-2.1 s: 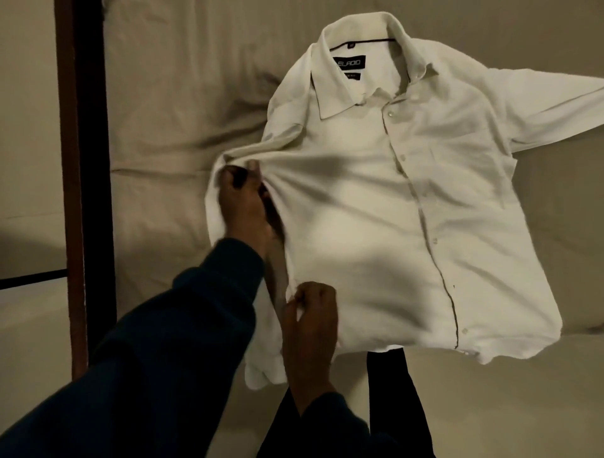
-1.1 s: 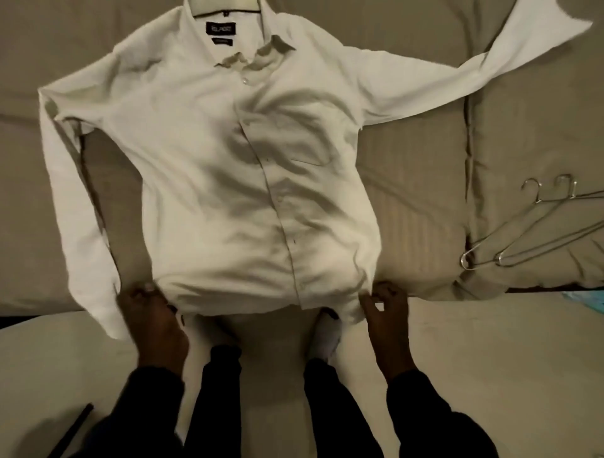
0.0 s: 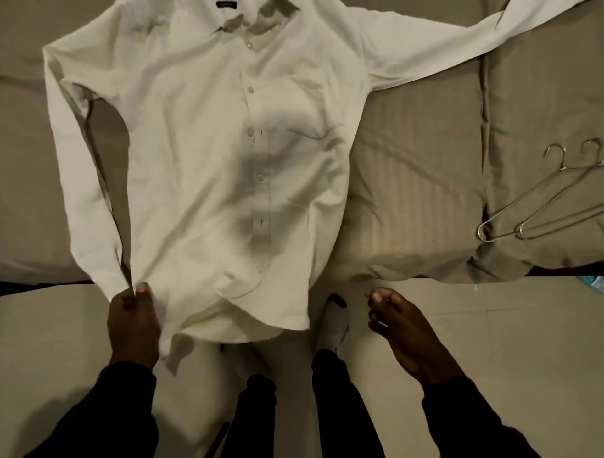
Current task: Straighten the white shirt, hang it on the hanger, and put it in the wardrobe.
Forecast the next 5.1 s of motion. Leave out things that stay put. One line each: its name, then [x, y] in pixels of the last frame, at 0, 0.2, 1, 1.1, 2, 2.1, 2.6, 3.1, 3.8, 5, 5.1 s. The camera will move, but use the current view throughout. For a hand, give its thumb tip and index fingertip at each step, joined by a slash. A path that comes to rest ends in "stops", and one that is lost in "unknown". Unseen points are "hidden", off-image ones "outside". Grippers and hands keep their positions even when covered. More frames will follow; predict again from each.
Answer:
white long-sleeved shirt: [245, 151] [245, 150] [246, 151] [246, 150] [248, 156] [248, 155] [247, 158] [249, 156] [254, 164] [269, 144] [270, 147]
left hand: [141, 285]/[144, 289] [159, 275]/[147, 283] [141, 264]/[145, 265] [151, 261]/[156, 266] [117, 266]/[115, 268] [149, 270]/[128, 274] [155, 283]/[174, 283] [220, 289]/[219, 295] [194, 76]/[187, 67] [225, 53]/[214, 24] [224, 49]/[209, 19]
right hand: [371, 291]/[366, 292] [347, 267]/[338, 265] [327, 263]/[322, 253] [320, 264]/[315, 253] [378, 260]/[370, 258] [366, 263]/[357, 262] [391, 269]/[381, 272] [401, 310]/[392, 306] [357, 61]/[370, 74] [316, 58]/[330, 30] [338, 38]/[355, 14]

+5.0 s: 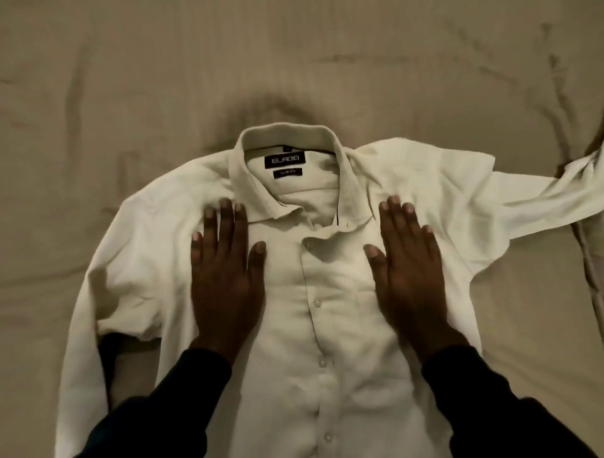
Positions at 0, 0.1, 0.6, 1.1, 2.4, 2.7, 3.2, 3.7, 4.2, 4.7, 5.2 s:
white long-sleeved shirt: [321, 359] [323, 363] [323, 363] [319, 353] [274, 326] [274, 326] [274, 326] [274, 326] [314, 345] [302, 346] [298, 339]
metal wire hanger: outside outside outside outside outside outside outside outside [465, 213] [386, 168] [325, 190]
left hand: [253, 245]/[235, 208] [251, 241]/[229, 205] [297, 286]/[295, 282] [318, 232]/[310, 238] [591, 417]/[586, 401] outside outside [398, 303]/[406, 293] [251, 166]/[229, 182] [248, 176]/[237, 175] [229, 165]/[230, 153]
right hand: [373, 243]/[384, 203] [402, 222]/[415, 184] [400, 303]/[401, 296] [314, 413]/[315, 406] outside outside outside outside [414, 157]/[417, 171] [307, 120]/[311, 134] [252, 157]/[252, 168]

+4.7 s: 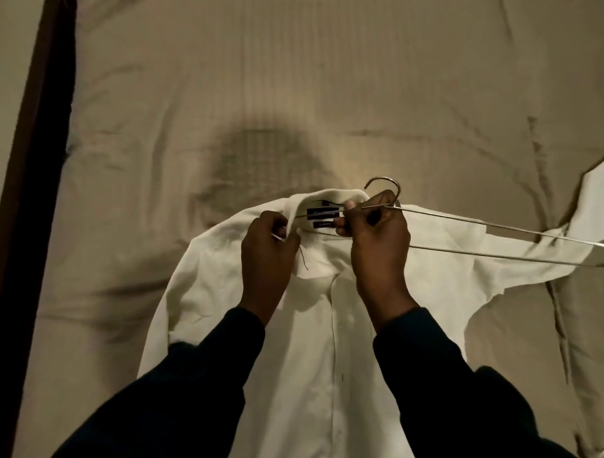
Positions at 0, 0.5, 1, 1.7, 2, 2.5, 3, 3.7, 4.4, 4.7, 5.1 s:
white long-sleeved shirt: [326, 364] [325, 358] [348, 362] [349, 370] [360, 366] [347, 360] [332, 357] [327, 342] [316, 336] [323, 341] [313, 348]
metal wire hanger: [401, 227] [351, 234] [346, 233] [322, 213] [312, 221] [285, 217] [288, 217] [308, 196] stops
left hand: [297, 229]/[289, 227] [282, 217]/[283, 208] [346, 225]/[344, 217] [371, 227]/[374, 222] [359, 247]/[362, 244] [330, 240]/[339, 230] [253, 242]/[238, 232] [233, 226]/[231, 225] [259, 229]/[256, 229] [313, 240]/[300, 244] [294, 244]/[293, 234]
right hand: [351, 200]/[354, 213] [301, 214]/[299, 221] [448, 252]/[442, 253] [354, 268]/[359, 260] [412, 234]/[416, 239] [349, 242]/[350, 245] [309, 231]/[310, 221] [294, 180]/[303, 185] [376, 184]/[378, 192] [336, 223]/[342, 233] [314, 235]/[314, 243]

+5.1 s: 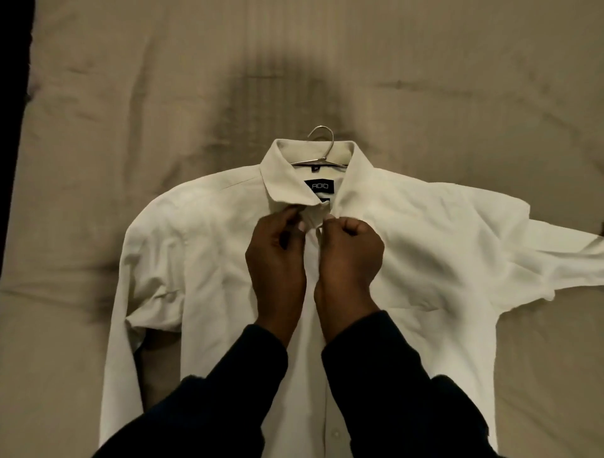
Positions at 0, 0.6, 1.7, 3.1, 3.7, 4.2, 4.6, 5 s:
white long-sleeved shirt: [316, 354] [334, 356] [332, 361] [332, 360] [329, 361] [330, 362] [334, 364] [318, 362]
left hand: [300, 223]/[299, 210] [325, 195]/[315, 199] [322, 227]/[321, 232] [313, 220]/[320, 238] [322, 217]/[303, 217] [314, 212]/[292, 219] [315, 212]/[294, 212] [323, 196]/[293, 194]
right hand: [325, 213]/[324, 223] [344, 221]/[340, 223] [329, 238]/[324, 231] [322, 228]/[319, 225] [334, 221]/[335, 226] [345, 203]/[363, 212] [345, 177]/[367, 163] [327, 293]/[328, 271]

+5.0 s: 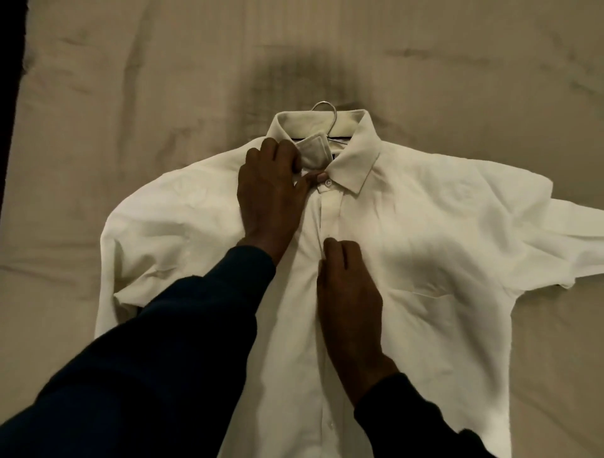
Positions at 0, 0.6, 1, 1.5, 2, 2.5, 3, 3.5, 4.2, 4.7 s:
white long-sleeved shirt: [316, 345] [330, 342] [331, 334] [332, 351] hidden hidden hidden hidden hidden hidden
metal wire hanger: [330, 141] [330, 141] [322, 142] [346, 105] hidden hidden hidden hidden hidden hidden
left hand: [325, 170]/[293, 169] [322, 170]/[306, 121] [282, 136]/[273, 126] [287, 151]/[268, 123] unknown
right hand: [329, 276]/[329, 251] [327, 178]/[342, 125] [335, 118]/[338, 95] [361, 45]/[364, 45] unknown

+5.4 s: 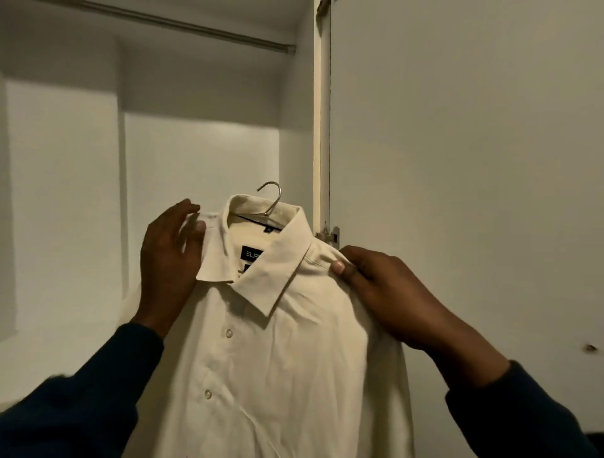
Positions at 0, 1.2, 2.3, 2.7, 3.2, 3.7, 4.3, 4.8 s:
white long-sleeved shirt: [264, 387] [247, 177] [276, 145] [280, 152] [250, 181] stops
metal wire hanger: [265, 220] [266, 89] [272, 58] [270, 71] [260, 82] [260, 82] [260, 82] hidden
left hand: [198, 226]/[194, 207] [261, 148]/[257, 135] [280, 129]/[274, 117] [278, 139]/[273, 124] [277, 198]/[274, 182] [273, 232]/[280, 232] [276, 207]/[276, 192] [278, 251]/[278, 254]
right hand: [333, 260]/[339, 285] [289, 98]/[292, 101] [288, 56]/[294, 56] [295, 61]/[299, 52] [276, 185]/[276, 163] [287, 225]/[282, 209] [281, 193]/[276, 172] [279, 256]/[281, 255]

